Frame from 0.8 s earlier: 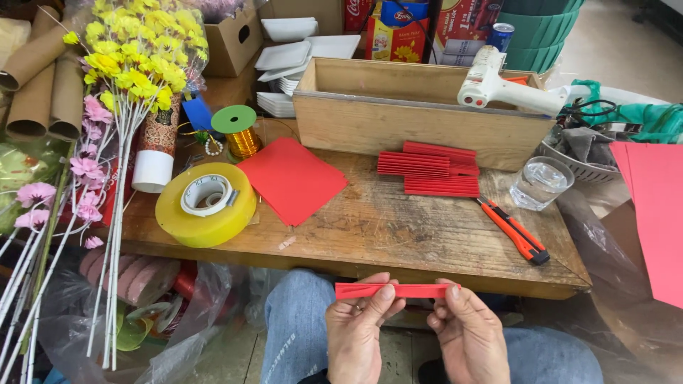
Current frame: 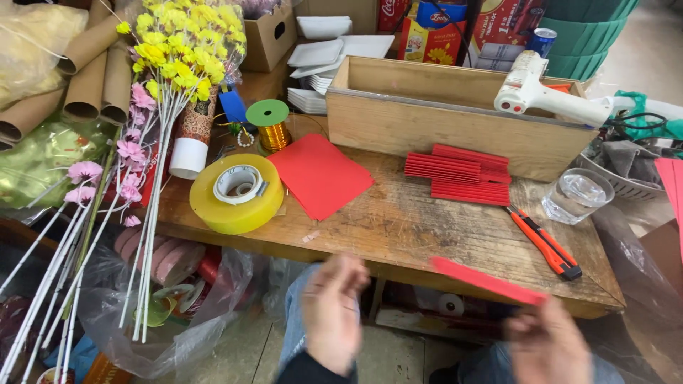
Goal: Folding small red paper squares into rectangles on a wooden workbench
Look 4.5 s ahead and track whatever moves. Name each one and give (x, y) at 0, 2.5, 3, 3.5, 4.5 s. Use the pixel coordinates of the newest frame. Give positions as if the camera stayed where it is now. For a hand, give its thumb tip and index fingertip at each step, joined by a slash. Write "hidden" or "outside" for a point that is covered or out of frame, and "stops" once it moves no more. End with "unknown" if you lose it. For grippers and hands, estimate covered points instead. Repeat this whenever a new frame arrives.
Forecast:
pleated red paper strip: (489, 282) (461, 173) stops
small red paper sheet: (319, 175) (298, 173) (331, 166) (409, 275) (422, 227)
right hand: (534, 303)/(530, 299) (307, 227)/(320, 197) (403, 179)/(407, 172) (409, 339)/(402, 317) (439, 277)/(437, 269)

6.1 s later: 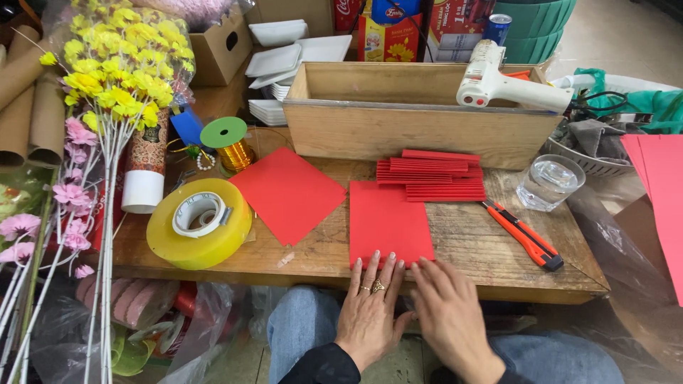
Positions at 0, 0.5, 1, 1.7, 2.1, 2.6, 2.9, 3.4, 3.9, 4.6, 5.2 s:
small red paper sheet: (390, 224) (391, 224) (389, 224) (392, 224) (391, 224) (374, 221) (355, 224) (379, 228) (370, 220) (362, 212) (331, 265)
left hand: (412, 316)/(402, 264) (408, 314)/(403, 264) (402, 318)/(403, 264) (403, 313)/(406, 262) (411, 320)/(404, 262) (396, 326)/(386, 262) (384, 327)/(368, 262) (409, 336)/(407, 266) (371, 312)/(356, 258) (340, 313)/(322, 260) (330, 284)/(326, 279)
right hand: (412, 294)/(412, 265) (402, 297)/(408, 263) (402, 299)/(408, 264) (406, 302)/(410, 262) (429, 299)/(436, 261) (429, 303)/(438, 263) (415, 304)/(431, 258) (428, 311)/(415, 260) (402, 305)/(399, 253) (390, 299)/(386, 249) (395, 318)/(401, 285)

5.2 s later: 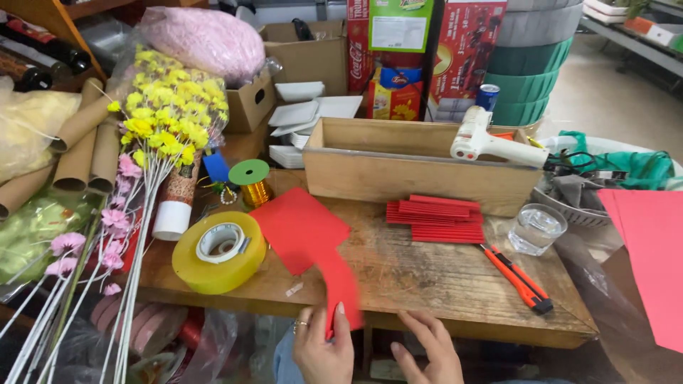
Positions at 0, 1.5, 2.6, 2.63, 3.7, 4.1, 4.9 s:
small red paper sheet: (339, 290) (396, 262) stops
left hand: (338, 307)/(334, 303) (379, 294)/(385, 289) (418, 336)/(401, 293) (419, 336)/(401, 293) (411, 344)/(401, 294) (409, 346)/(402, 294) (415, 347)/(404, 296)
right hand: (395, 346)/(401, 315) (424, 301)/(422, 298) (423, 296)/(423, 294) (424, 296)/(423, 293) (418, 336)/(417, 295) (416, 337)/(417, 294) (438, 336)/(440, 291)

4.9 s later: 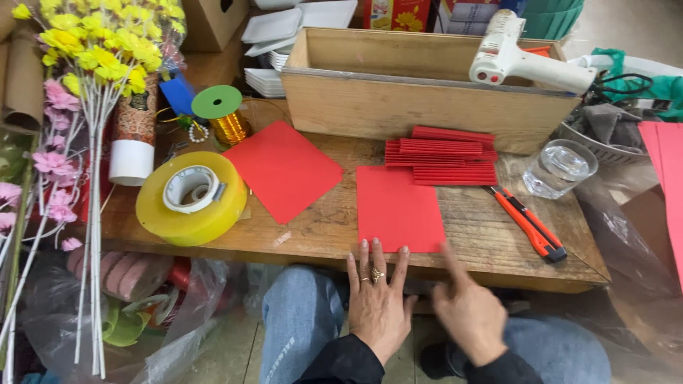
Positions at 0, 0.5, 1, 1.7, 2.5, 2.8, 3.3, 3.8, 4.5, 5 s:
small red paper sheet: (399, 209) (398, 208) (390, 210) (389, 206) (394, 201) (394, 203) (395, 205) (371, 226) (382, 228) (389, 236)
left hand: (415, 298)/(406, 247) (409, 309)/(404, 248) (421, 297)/(408, 250) (386, 312)/(368, 250) (382, 294)/(392, 237) (381, 293)/(395, 237) (383, 298)/(396, 241) (347, 266)/(359, 263) (386, 259)/(388, 267) (363, 278)/(371, 249)
right hand: (441, 289)/(445, 240) (429, 298)/(425, 240) (426, 296)/(420, 243) (412, 293)/(417, 236) (429, 296)/(440, 240) (425, 293)/(444, 244) (412, 290)/(424, 238) (384, 306)/(387, 270) (429, 304)/(435, 274) (463, 301)/(473, 275)

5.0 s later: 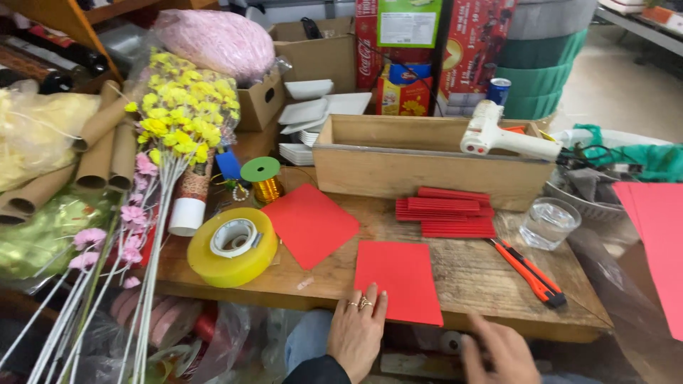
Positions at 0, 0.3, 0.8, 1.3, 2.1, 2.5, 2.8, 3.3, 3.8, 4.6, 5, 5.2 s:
small red paper sheet: (397, 281) (407, 274) (409, 262) stops
left hand: (375, 319)/(382, 292) (382, 311)/(392, 287) (387, 303)/(392, 300) (397, 297)/(399, 297) (399, 299)/(401, 295) (399, 302)/(402, 299) (426, 332)/(405, 289) (429, 339)/(406, 291) (422, 342)/(406, 289) (442, 354)/(419, 292) (395, 344)/(370, 289) (389, 344)/(362, 310)
right hand: (464, 338)/(470, 312) (430, 319)/(427, 304) (429, 307)/(427, 297) (432, 304)/(432, 302) (433, 294)/(433, 289) (433, 296)/(434, 291) (434, 296)/(435, 293) (467, 289)/(466, 278) (419, 311)/(420, 287) (453, 313)/(452, 291) (451, 317)/(451, 292) (446, 321)/(455, 288)

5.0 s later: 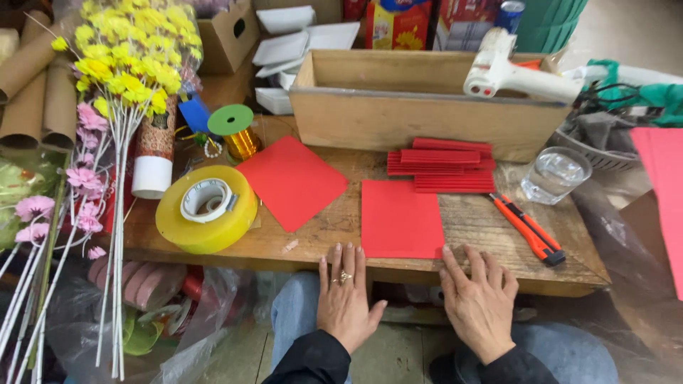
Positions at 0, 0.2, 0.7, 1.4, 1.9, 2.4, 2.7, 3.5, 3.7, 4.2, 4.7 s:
small red paper sheet: (401, 219) (403, 219) (364, 250) (396, 235) (399, 229) stops
left hand: (385, 301)/(359, 249) (379, 303)/(350, 271) (367, 273)/(373, 275) (388, 277)/(395, 256) (378, 258)/(387, 254) (385, 262)/(387, 260) (386, 264)/(388, 262) (412, 299)/(398, 259) (403, 301)/(397, 257) (410, 301)/(396, 258) (423, 308)/(407, 256)
right hand: (443, 274)/(445, 249) (437, 278)/(449, 245) (394, 309)/(395, 281) (428, 279)/(424, 267) (430, 266)/(429, 261) (428, 259)/(430, 254) (427, 261)/(429, 257) (419, 272)/(416, 249) (403, 282)/(401, 255) (440, 283)/(436, 257) (441, 283)/(437, 258)

